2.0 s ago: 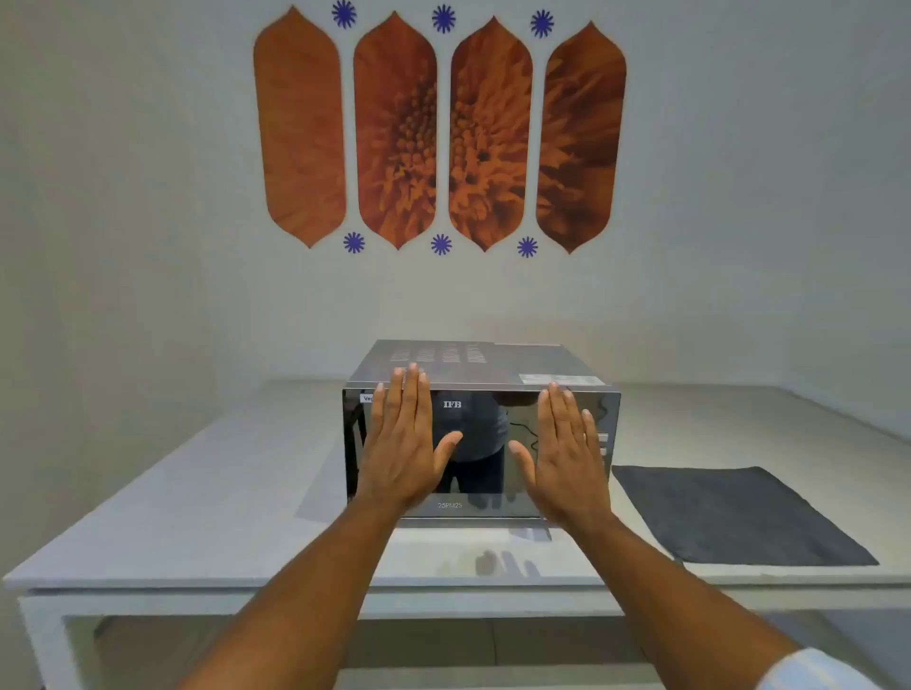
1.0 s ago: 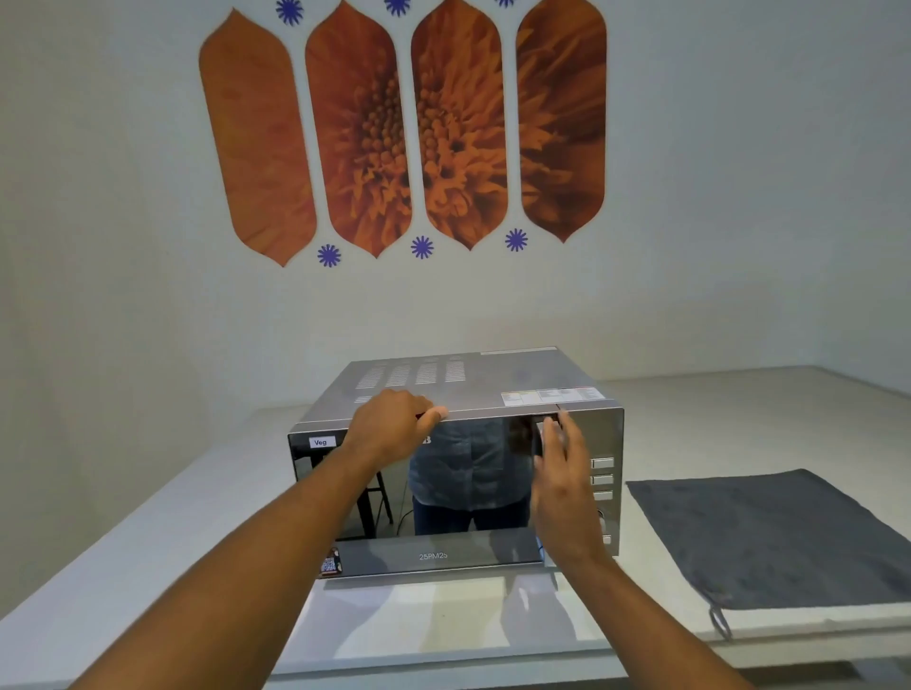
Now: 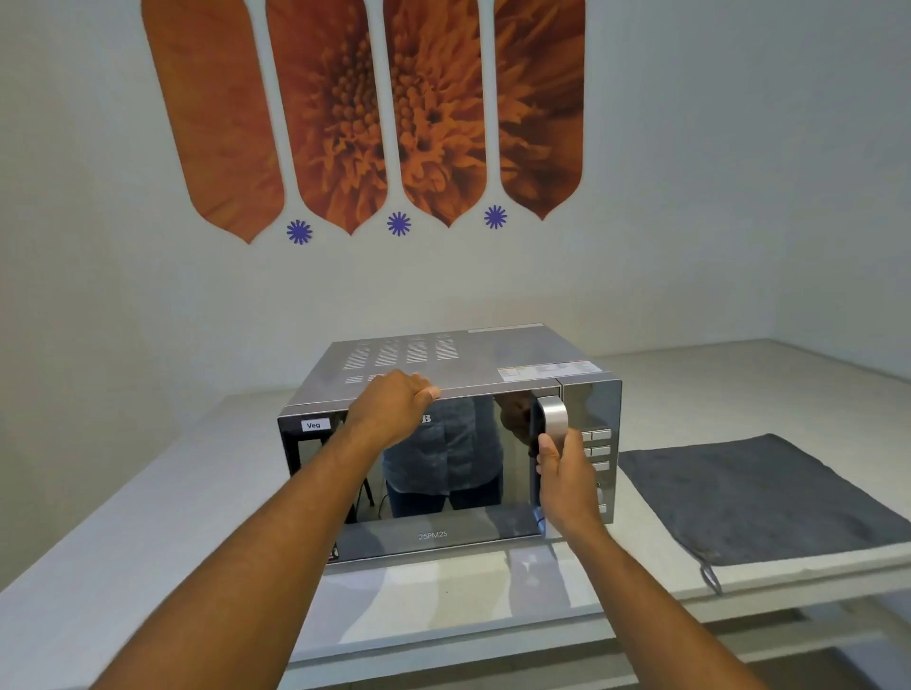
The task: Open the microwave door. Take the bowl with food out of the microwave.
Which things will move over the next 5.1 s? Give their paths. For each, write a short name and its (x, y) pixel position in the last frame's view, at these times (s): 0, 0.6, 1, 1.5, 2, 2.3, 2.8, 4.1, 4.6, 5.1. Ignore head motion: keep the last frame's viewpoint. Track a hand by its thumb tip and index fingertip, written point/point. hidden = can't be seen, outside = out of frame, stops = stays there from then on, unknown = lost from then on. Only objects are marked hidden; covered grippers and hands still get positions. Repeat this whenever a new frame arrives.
mirrored microwave door: (426, 479) (434, 488) (431, 486) (420, 510) (383, 575) (341, 613) (244, 679) (313, 545) stops
left hand: (433, 386)/(420, 404) (442, 397)/(428, 418) (440, 397)/(423, 416) (482, 449)/(473, 407) (416, 516)/(425, 467) (334, 549)/(355, 504) (185, 591)/(235, 540) (339, 583)/(344, 548) (413, 498)/(387, 477) (408, 446)/(394, 442)
right hand: (543, 437)/(547, 443) (586, 446)/(599, 425) (567, 416)/(549, 396) (571, 467)/(552, 436) (505, 583)/(496, 547) (410, 683)/(396, 634) outside (364, 550)/(357, 503) (470, 478)/(484, 441) (468, 445)/(470, 433)

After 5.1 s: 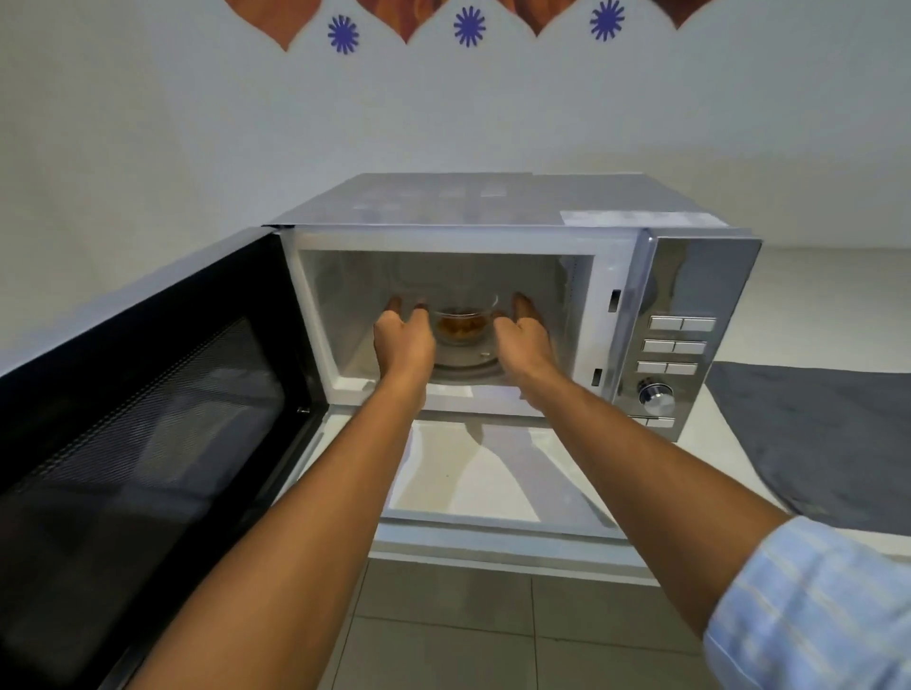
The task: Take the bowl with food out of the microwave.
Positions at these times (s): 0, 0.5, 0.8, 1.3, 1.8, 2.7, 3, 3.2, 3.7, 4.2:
glass bowl with orange food: (460, 322) (463, 320) (462, 320) (460, 317) (459, 344) (615, 422) (748, 437) (845, 437) outside outside
left hand: (421, 303)/(409, 298) (433, 292)/(422, 290) (430, 307)/(447, 306) (434, 292)/(440, 291) (406, 296)/(431, 304) (562, 376)/(569, 375) (703, 377)/(743, 393) (803, 373)/(792, 383) outside/(880, 364) (882, 348)/(886, 387)
right hand: (500, 314)/(508, 301) (491, 292)/(482, 297) (488, 294)/(476, 300) (492, 291)/(478, 300) (502, 313)/(486, 326) (679, 395)/(661, 373) (824, 420)/(793, 402) outside/(892, 408) outside outside

